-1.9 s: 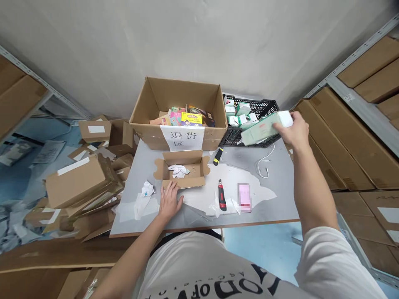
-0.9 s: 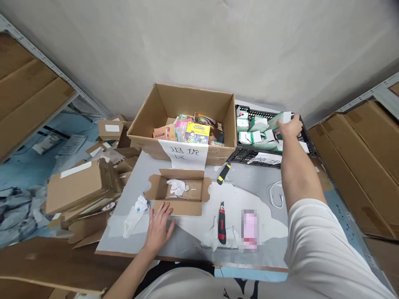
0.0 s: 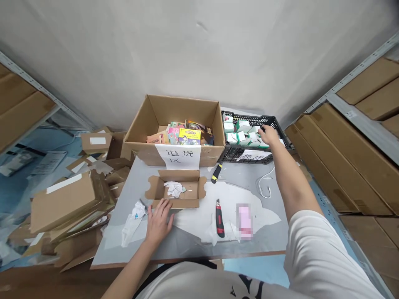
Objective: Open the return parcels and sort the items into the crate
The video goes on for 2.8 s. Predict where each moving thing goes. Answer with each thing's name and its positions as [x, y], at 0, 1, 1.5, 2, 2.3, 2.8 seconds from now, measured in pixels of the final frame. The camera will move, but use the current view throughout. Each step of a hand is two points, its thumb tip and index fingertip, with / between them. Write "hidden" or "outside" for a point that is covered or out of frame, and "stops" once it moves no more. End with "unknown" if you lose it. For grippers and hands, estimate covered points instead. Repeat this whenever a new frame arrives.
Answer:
small open cardboard box with crumpled paper: [176, 189] [168, 192] [97, 195] [93, 178] stops
clear plastic wrapping: [133, 223] [133, 223] [133, 223] [127, 221] [125, 226] [83, 250]
left hand: [172, 215]/[173, 205] [134, 200]/[147, 197] [46, 223]/[76, 210] [20, 251]/[55, 232] outside/[46, 293] outside
right hand: [259, 131]/[261, 127] [179, 216]/[180, 200] unknown

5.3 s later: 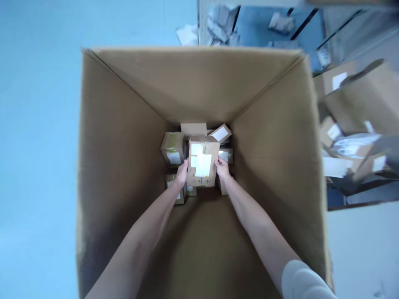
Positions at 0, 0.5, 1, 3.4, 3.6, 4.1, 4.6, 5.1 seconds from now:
taped cardboard parcel with white labels: [203, 162] [231, 256] hidden outside outside outside outside outside
left hand: [186, 159]/[192, 158] [154, 239]/[196, 195] unknown
right hand: [215, 160]/[215, 155] [277, 230]/[264, 187] unknown

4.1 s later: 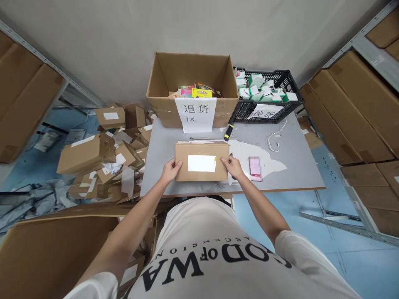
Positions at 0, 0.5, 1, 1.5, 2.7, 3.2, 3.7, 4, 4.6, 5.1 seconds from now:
left hand: [182, 162]/[182, 159] [186, 161]/[184, 158] [182, 161]/[183, 158] [184, 181]/[183, 171] [179, 163]/[180, 160] [181, 161]/[181, 159] [182, 176]/[180, 168] [183, 173]/[182, 169] [182, 160]/[182, 160] [182, 161]/[183, 160]

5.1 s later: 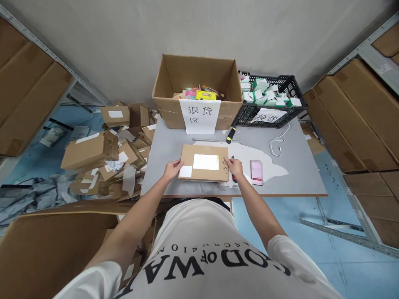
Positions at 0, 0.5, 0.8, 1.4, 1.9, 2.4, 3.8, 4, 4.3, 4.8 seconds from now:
red and black utility knife: [234, 174] [234, 174] [234, 174] [234, 174] [234, 174] [234, 174] [241, 139] [214, 137] [187, 155] [175, 156]
left hand: [184, 162]/[184, 161] [185, 183]/[184, 174] [186, 179]/[185, 177] [183, 162]/[182, 168] [185, 164]/[183, 162] [185, 164]/[179, 157] [200, 177]/[200, 168] stops
right hand: [225, 158]/[225, 162] [222, 184]/[223, 172] [221, 180]/[221, 175] [227, 160]/[229, 169] [223, 159]/[226, 169] [230, 158]/[228, 162] [245, 154]/[245, 146] [229, 155]/[226, 141] [206, 160]/[196, 154] [202, 159]/[189, 157]

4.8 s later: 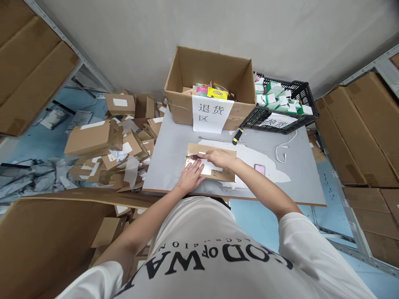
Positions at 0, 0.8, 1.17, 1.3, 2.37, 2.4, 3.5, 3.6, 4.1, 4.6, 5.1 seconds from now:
red and black utility knife: [196, 157] [198, 157] [199, 158] [203, 156] [233, 161] [235, 161] [257, 169] [255, 170] [248, 172] [247, 173] [247, 177]
right hand: [211, 159]/[197, 155] [208, 158]/[196, 156] [210, 159]/[197, 156] [211, 159]/[199, 157] [242, 164]/[228, 162] [244, 164]/[230, 162] [260, 179]/[256, 168] [256, 178]/[255, 167] [249, 178]/[249, 169] [249, 178]/[246, 169] [248, 182]/[245, 173]

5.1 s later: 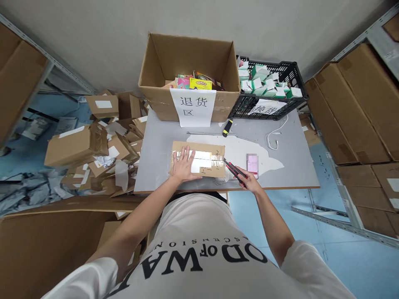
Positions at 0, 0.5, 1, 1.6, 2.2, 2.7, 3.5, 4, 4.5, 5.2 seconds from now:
taped cardboard parcel with white labels: [198, 159] [198, 159] [198, 159] [198, 159] [198, 159] [198, 159] [199, 151] stops
red and black utility knife: [234, 170] [234, 175] [237, 187] [239, 173] [231, 167] [227, 166] stops
right hand: [237, 174]/[235, 165] [239, 182]/[237, 172] [240, 193]/[237, 183] [237, 175]/[239, 168] [227, 175]/[231, 166] [231, 170]/[230, 164] [233, 140]/[221, 143] [219, 121]/[212, 129] [228, 141]/[220, 140] [218, 146]/[208, 148]

